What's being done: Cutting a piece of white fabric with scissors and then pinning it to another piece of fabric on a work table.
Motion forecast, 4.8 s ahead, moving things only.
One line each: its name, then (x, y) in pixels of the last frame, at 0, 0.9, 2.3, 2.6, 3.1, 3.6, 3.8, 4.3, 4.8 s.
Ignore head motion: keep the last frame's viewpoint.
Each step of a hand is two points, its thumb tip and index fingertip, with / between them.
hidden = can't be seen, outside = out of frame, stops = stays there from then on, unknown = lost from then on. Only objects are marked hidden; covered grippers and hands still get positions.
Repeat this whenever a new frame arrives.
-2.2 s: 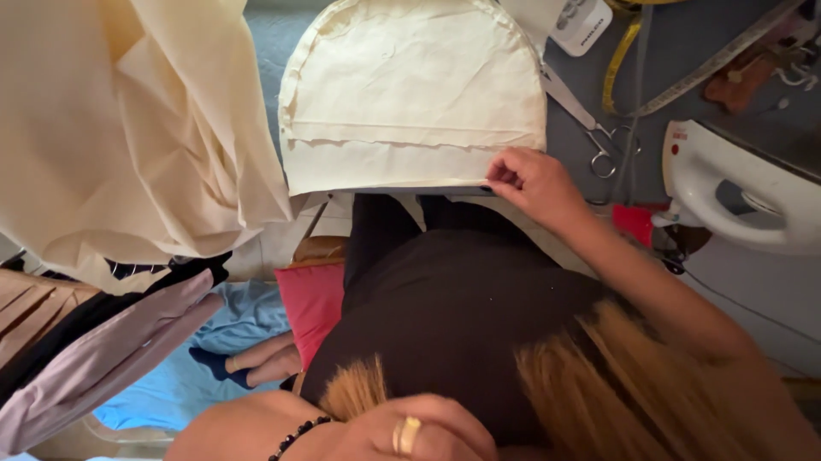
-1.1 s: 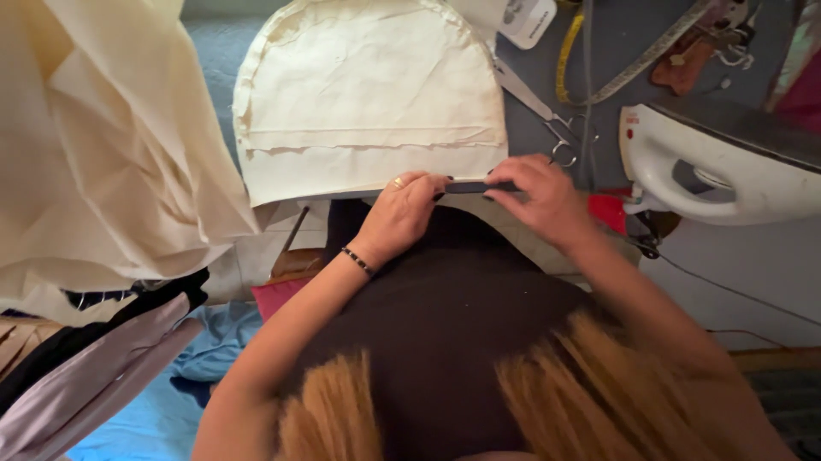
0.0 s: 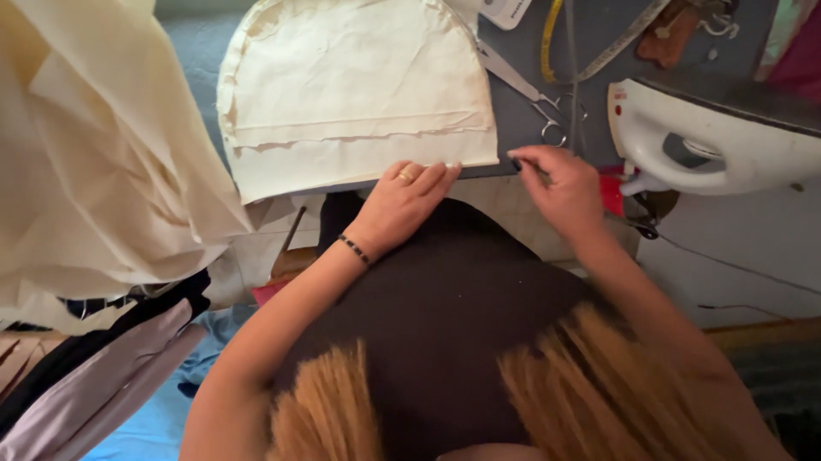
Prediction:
left hand: (444, 181)/(455, 171) (452, 171)/(450, 170) (456, 176)/(455, 178) (451, 177)/(450, 179) (448, 177)/(446, 179) (446, 174)/(436, 176) (446, 166)/(429, 170) (446, 168)/(435, 166) (460, 184)/(462, 170)
right hand: (522, 164)/(510, 156) (483, 174)/(484, 175) (492, 172)/(490, 169) (475, 180)/(476, 177) (466, 181)/(472, 176) (472, 175)/(482, 171) (473, 173)/(485, 170) (472, 169)/(488, 169) (487, 167)/(500, 165)

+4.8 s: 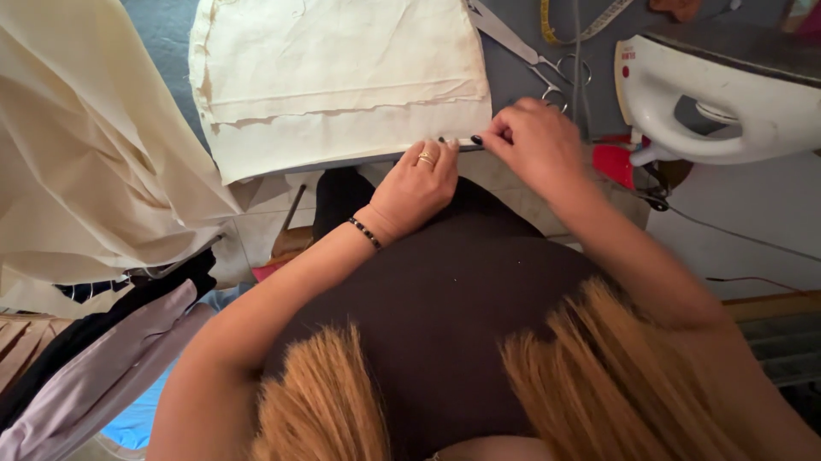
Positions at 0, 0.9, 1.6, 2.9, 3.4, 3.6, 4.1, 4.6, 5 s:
right hand: (484, 140)/(498, 138) (511, 104)/(514, 102) (499, 166)/(474, 143) (487, 143)/(484, 140) (494, 139)/(491, 135) (485, 139)/(485, 138) (480, 144)/(483, 136) stops

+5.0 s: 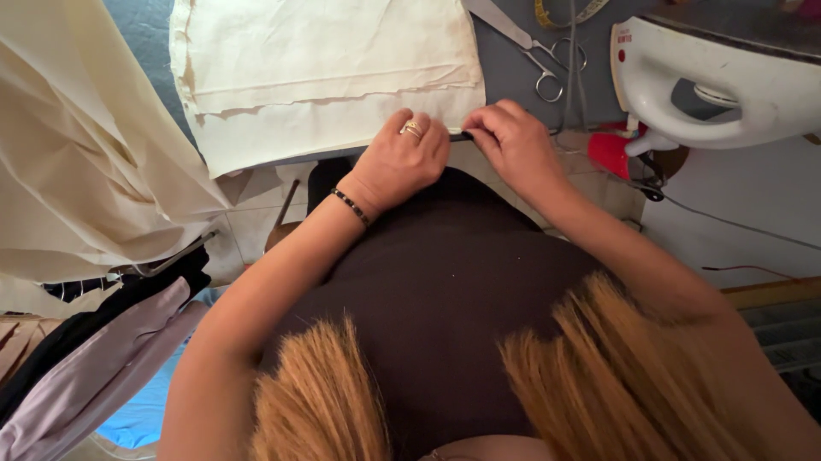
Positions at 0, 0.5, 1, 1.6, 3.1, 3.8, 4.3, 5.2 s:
cream fabric piece with rounded top: (327, 54) (329, 54) (331, 53) (326, 57) (320, 54) (294, 15) (283, 6) (280, 7)
left hand: (442, 136)/(438, 135) (444, 129)/(438, 130) (446, 126)/(442, 125) (429, 128)/(429, 130) (216, 125)/(171, 81) (175, 26)/(122, 25) (198, 135)/(181, 133) (210, 130)/(207, 121)
right hand: (467, 131)/(468, 126) (468, 129)/(468, 124) (459, 125)/(459, 123) (456, 128)/(460, 124) (458, 67)/(477, 31) outside (323, 107)/(330, 103) (323, 101)/(335, 99)

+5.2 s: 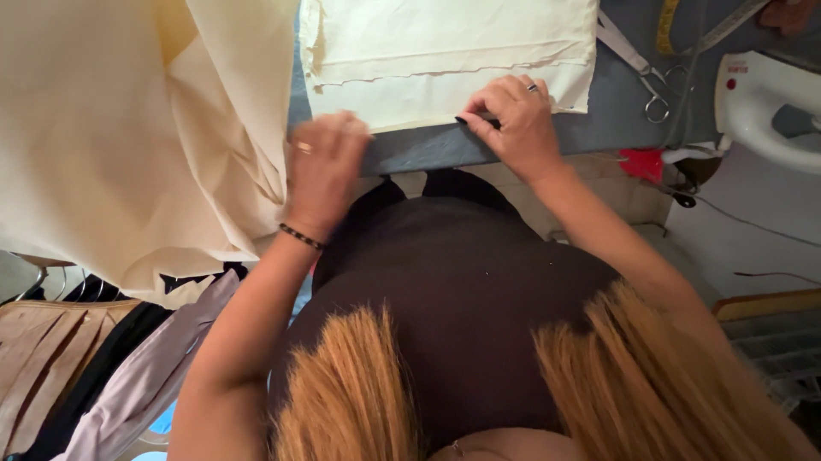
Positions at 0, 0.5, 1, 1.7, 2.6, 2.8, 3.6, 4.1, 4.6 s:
cream fabric piece with rounded top: (448, 31) (453, 28) (454, 26) (453, 32) (454, 31) (458, 25) (465, 25) (456, 26) (457, 31)
left hand: (366, 140)/(366, 131) (453, 173)/(453, 129) (461, 144)/(465, 119) (475, 116)/(478, 122) (515, 121)/(540, 108) (515, 119)/(539, 105) (536, 115)/(525, 116) (529, 116)/(516, 119) (529, 171)/(542, 133)
right hand: (462, 115)/(476, 114) (529, 127)/(526, 117) (538, 152)/(537, 124) (527, 135)/(530, 113) (573, 113)/(577, 109) (583, 114)/(594, 114) (567, 120)/(578, 116) stops

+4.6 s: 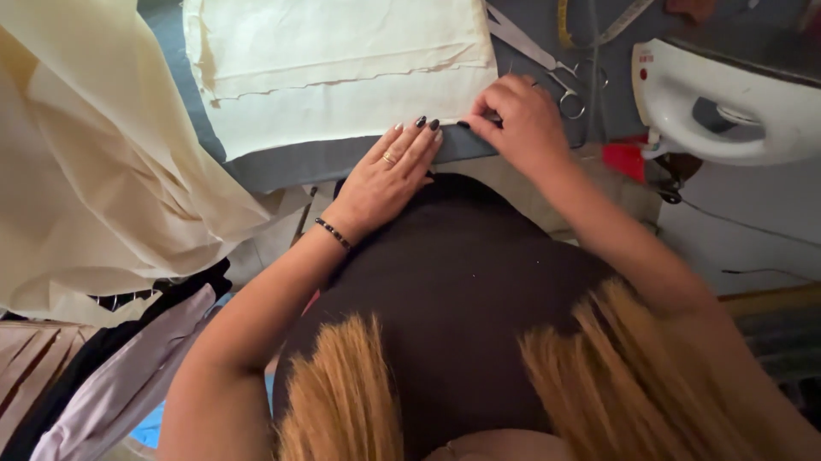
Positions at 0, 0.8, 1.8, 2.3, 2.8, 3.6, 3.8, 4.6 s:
cream fabric piece with rounded top: (339, 38) (331, 47) (325, 44) (318, 42) (313, 42) (309, 44) (309, 43) (322, 42)
left hand: (436, 175)/(440, 137) (337, 138)/(332, 137) (313, 138)/(296, 143) (262, 146)/(250, 154) (246, 147)/(233, 153) (215, 151)/(198, 160) (214, 151)/(199, 157) outside
right hand: (469, 121)/(484, 118) (395, 147)/(395, 130) (346, 132)/(357, 133) (329, 133)/(340, 137) (305, 138)/(321, 137) (274, 139)/(293, 139) stops

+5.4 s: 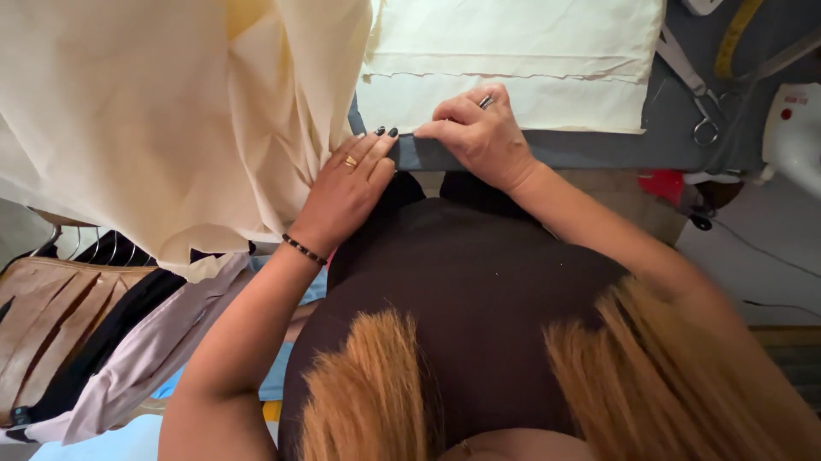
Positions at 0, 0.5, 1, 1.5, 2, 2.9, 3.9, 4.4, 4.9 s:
left hand: (384, 167)/(384, 170) (385, 148)/(396, 139) outside outside (401, 164)/(419, 147) (364, 126)/(370, 119) (396, 151)/(408, 126) (405, 154)/(414, 123) (414, 156)/(428, 127)
right hand: (434, 117)/(420, 132) (410, 130)/(424, 128) (409, 130)/(422, 132) (407, 130)/(420, 130) (412, 124)/(419, 128) (412, 126)/(428, 127) (424, 120)/(443, 123) (447, 118)/(463, 117) (530, 258)/(526, 248)

